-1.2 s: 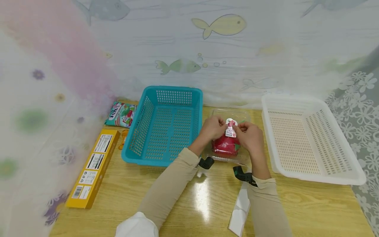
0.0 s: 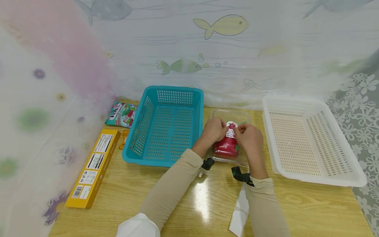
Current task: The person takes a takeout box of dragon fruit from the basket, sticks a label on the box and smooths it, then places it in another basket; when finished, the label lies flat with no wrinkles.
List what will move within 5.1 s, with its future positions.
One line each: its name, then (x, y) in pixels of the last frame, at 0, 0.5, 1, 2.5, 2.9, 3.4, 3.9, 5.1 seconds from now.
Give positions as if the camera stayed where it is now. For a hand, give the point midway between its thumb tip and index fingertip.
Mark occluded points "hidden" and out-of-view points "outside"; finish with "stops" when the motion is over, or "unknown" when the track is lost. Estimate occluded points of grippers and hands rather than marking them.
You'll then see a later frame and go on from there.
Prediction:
left hand: (224, 128) (224, 128) (225, 130) (231, 136) (231, 145) (229, 145) stops
right hand: (234, 130) (237, 127) (234, 129) (242, 131) (239, 140) (238, 142) stops

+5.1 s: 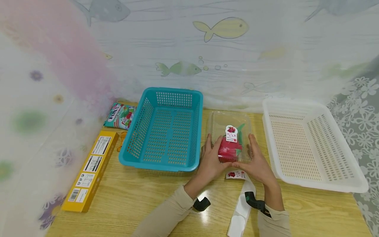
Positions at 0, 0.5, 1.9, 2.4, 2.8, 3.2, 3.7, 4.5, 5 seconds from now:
clear takeout box of dragon fruit: (230, 137) (231, 136) (242, 133) (250, 135) (257, 136) (260, 136) (265, 135) (273, 134) (280, 134)
white and red fruit label sticker: (232, 134) (233, 133) (244, 129) (253, 131) (260, 132) (263, 132) (268, 131) (276, 129) (284, 129)
left hand: (226, 148) (227, 148) (237, 149) (245, 151) (251, 152) (254, 153) (259, 152) (267, 151) (273, 151)
right hand: (239, 148) (241, 147) (253, 145) (262, 147) (270, 149) (273, 148) (279, 148) (287, 147) (293, 148)

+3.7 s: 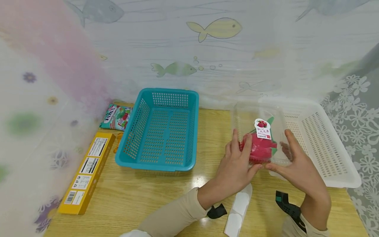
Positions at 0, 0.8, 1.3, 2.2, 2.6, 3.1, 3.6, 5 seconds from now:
clear takeout box of dragon fruit: (259, 134) (267, 132) (275, 132) (280, 132) (283, 132) (287, 132) (291, 133) (300, 132)
white and red fruit label sticker: (263, 129) (271, 127) (278, 127) (283, 127) (286, 128) (290, 128) (295, 128) (305, 127)
left hand: (254, 150) (262, 149) (268, 148) unknown
right hand: (273, 146) (282, 145) (287, 145) (292, 145) (294, 146) (298, 146) (302, 146) (311, 144)

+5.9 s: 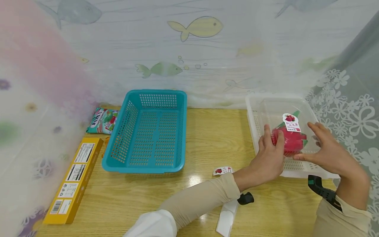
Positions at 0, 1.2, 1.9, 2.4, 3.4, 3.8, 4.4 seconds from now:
clear takeout box of dragon fruit: (287, 128) (285, 129) (285, 130) (284, 131) (284, 133) stops
white and red fruit label sticker: (291, 122) (289, 123) (288, 124) (287, 126) (286, 128) stops
right hand: (297, 139) (296, 139) (294, 139) (294, 141) (292, 143) stops

